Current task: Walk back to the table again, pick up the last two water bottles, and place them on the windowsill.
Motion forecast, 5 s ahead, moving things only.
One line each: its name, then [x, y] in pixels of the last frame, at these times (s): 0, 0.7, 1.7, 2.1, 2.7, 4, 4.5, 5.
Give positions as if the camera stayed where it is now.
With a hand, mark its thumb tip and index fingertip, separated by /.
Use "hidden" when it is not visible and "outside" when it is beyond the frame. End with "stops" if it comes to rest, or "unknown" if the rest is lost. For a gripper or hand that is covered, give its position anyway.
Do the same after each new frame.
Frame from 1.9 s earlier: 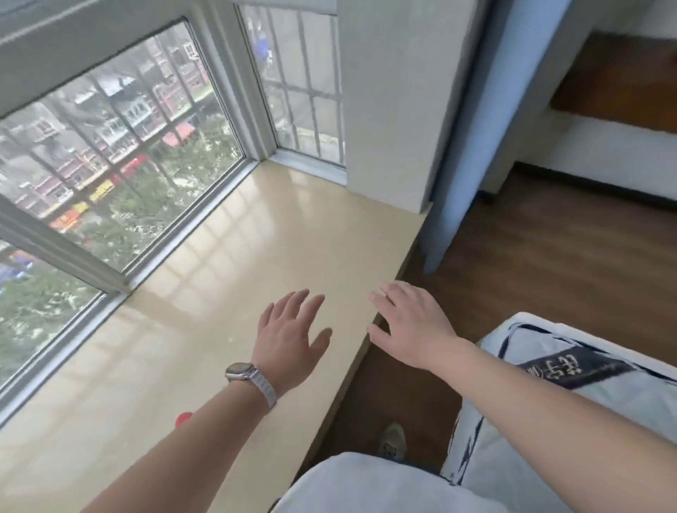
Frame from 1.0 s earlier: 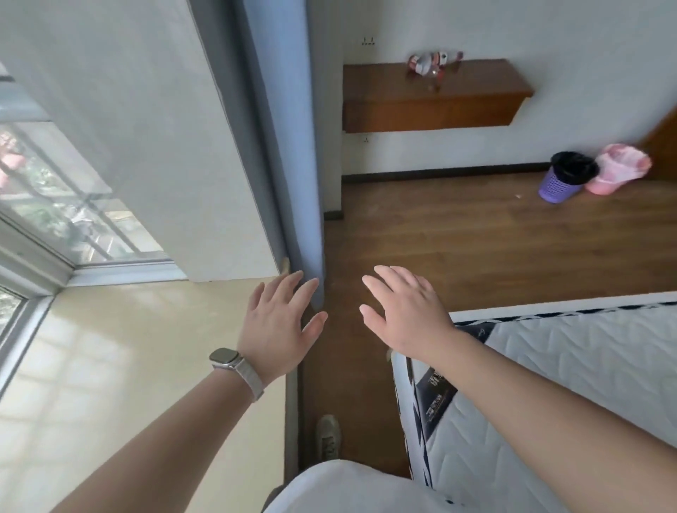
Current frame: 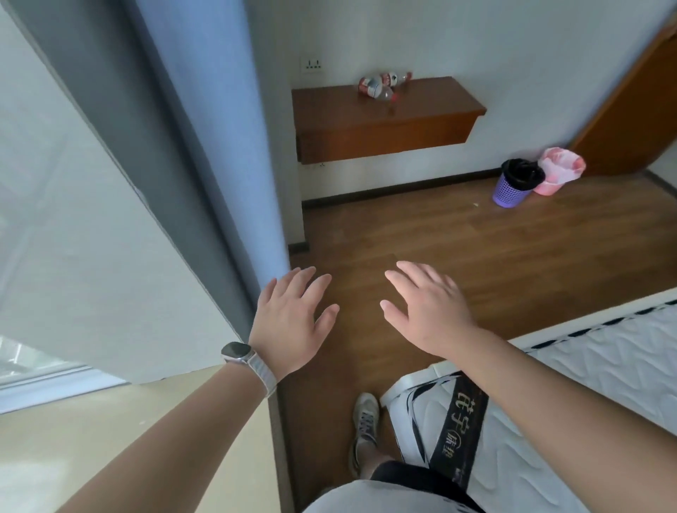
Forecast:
left hand: [332, 305]/[323, 279] [386, 178]/[378, 165] [366, 101]/[365, 98] [362, 91]/[361, 88] [408, 64]/[405, 57] [398, 55]/[395, 52] [384, 59]/[382, 55] [377, 86]/[381, 74]
right hand: [385, 302]/[390, 272] [428, 173]/[428, 164] [387, 101]/[397, 104] [387, 88]/[397, 89] [435, 67]/[439, 68] [422, 52]/[424, 50] [405, 50]/[408, 54] [398, 69]/[404, 74]

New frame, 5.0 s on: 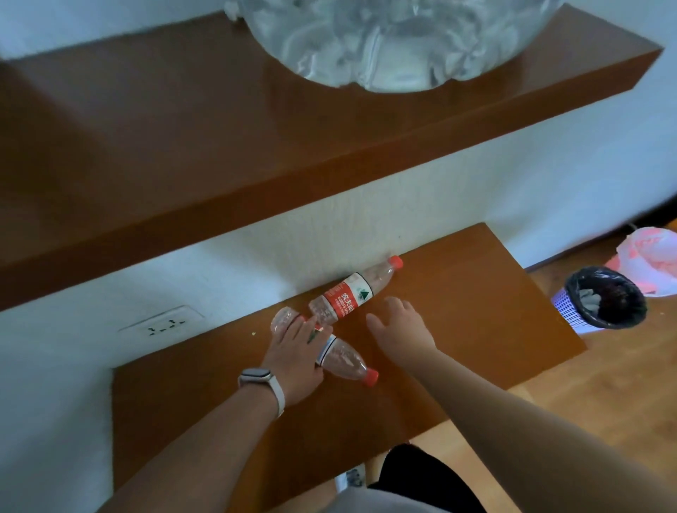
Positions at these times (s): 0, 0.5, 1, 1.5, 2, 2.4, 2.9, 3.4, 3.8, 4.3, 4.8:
red-capped water bottle: [324, 347] [321, 360] [302, 369] [296, 343] [335, 320] [358, 309] [318, 384] outside outside hidden hidden
red-capped water bottle: [353, 292] [355, 291] [355, 288] [396, 285] [430, 292] [452, 284] [390, 311] [285, 462] outside hidden hidden
left hand: [323, 361]/[329, 318] [314, 367]/[316, 333] [300, 381]/[296, 345] [303, 366]/[287, 329] [352, 340]/[329, 309] [380, 316]/[350, 299] [345, 382]/[300, 384] outside outside unknown
right hand: [367, 314]/[384, 297] [348, 285]/[376, 291] [341, 276]/[373, 284] [382, 288]/[409, 273] [412, 306]/[442, 269] [443, 304]/[456, 262] [395, 346]/[381, 294] outside/[266, 452] outside unknown

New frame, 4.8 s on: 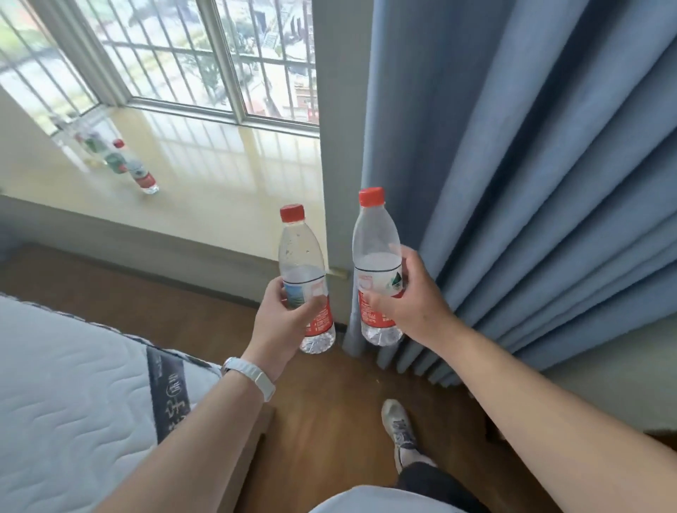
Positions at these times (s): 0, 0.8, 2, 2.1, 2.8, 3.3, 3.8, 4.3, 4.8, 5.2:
red-capped water bottle: [306, 281] [234, 207] [20, 159] [16, 153] [0, 86] outside outside outside outside outside
red-capped water bottle: [378, 270] [304, 168] [85, 120] [83, 120] [51, 63] [8, 68] outside outside outside outside
left hand: [325, 297]/[305, 278] [255, 222]/[218, 222] [53, 173]/[40, 179] [46, 167]/[34, 175] [27, 109]/[11, 113] outside outside outside outside outside
right hand: [364, 293]/[382, 251] [298, 201]/[289, 164] [97, 145]/[101, 125] [94, 144]/[97, 125] [62, 96]/[56, 73] [21, 94]/[21, 80] outside outside outside outside

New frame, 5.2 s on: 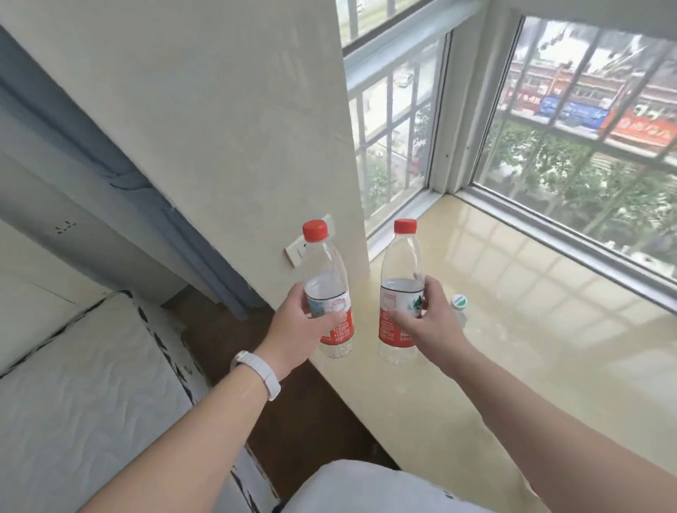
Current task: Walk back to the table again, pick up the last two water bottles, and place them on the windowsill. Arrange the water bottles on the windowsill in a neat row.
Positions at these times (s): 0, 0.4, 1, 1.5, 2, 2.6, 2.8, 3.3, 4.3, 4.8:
red-capped water bottle: [327, 290] [378, 260] [371, 263] [374, 291] [390, 313] stops
red-capped water bottle: [401, 292] [444, 286] [421, 315] [423, 329] [429, 345] stops
left hand: [343, 314]/[328, 288] [388, 289]/[379, 265] [374, 290]/[378, 270] [375, 318]/[379, 296] [393, 335]/[391, 314] [396, 335]/[394, 310] [388, 337]/[390, 308] [391, 274]/[394, 260] [420, 281]/[417, 269] [417, 279]/[420, 270]
right hand: [386, 307]/[405, 281] [423, 301]/[455, 279] [401, 324]/[441, 318] [401, 338]/[430, 335] [410, 347]/[434, 348] [412, 345]/[438, 343] [410, 355]/[441, 348] [447, 338]/[469, 331] [453, 306]/[461, 295] [453, 305]/[461, 293]

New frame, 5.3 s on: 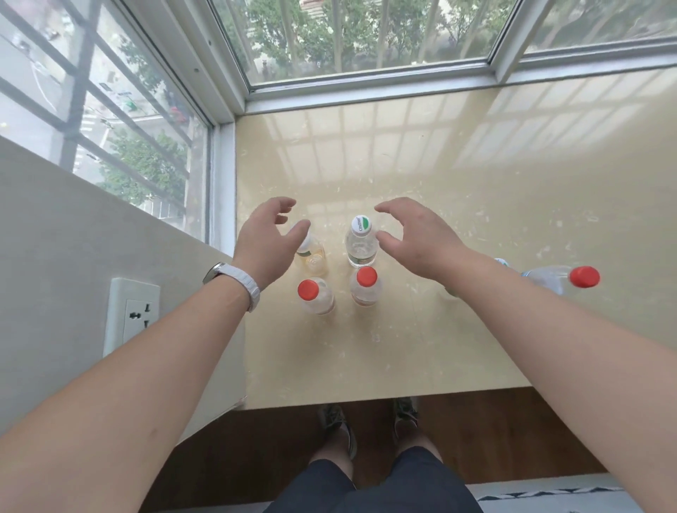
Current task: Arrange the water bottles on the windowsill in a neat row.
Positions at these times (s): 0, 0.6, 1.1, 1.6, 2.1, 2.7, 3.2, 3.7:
red-capped water bottle: [555, 280] [555, 280] [555, 280] [531, 286] [529, 292] [439, 327] [375, 324] [377, 327]
green-label water bottle: [497, 265] [497, 265] [497, 265] [484, 281] [474, 291] [391, 341] [317, 343] [311, 346]
left hand: [305, 221]/[294, 205] [444, 271]/[440, 235] [494, 295]/[484, 258] [499, 291]/[484, 257] [488, 300]/[474, 266] [406, 350]/[388, 322] [329, 349]/[312, 324] [324, 354]/[307, 326]
right hand: [379, 230]/[377, 206] [516, 277]/[525, 250] [571, 305]/[592, 276] [545, 292]/[572, 259] [539, 302]/[551, 286] [440, 347]/[447, 315] [366, 347]/[369, 312] [367, 349]/[370, 313]

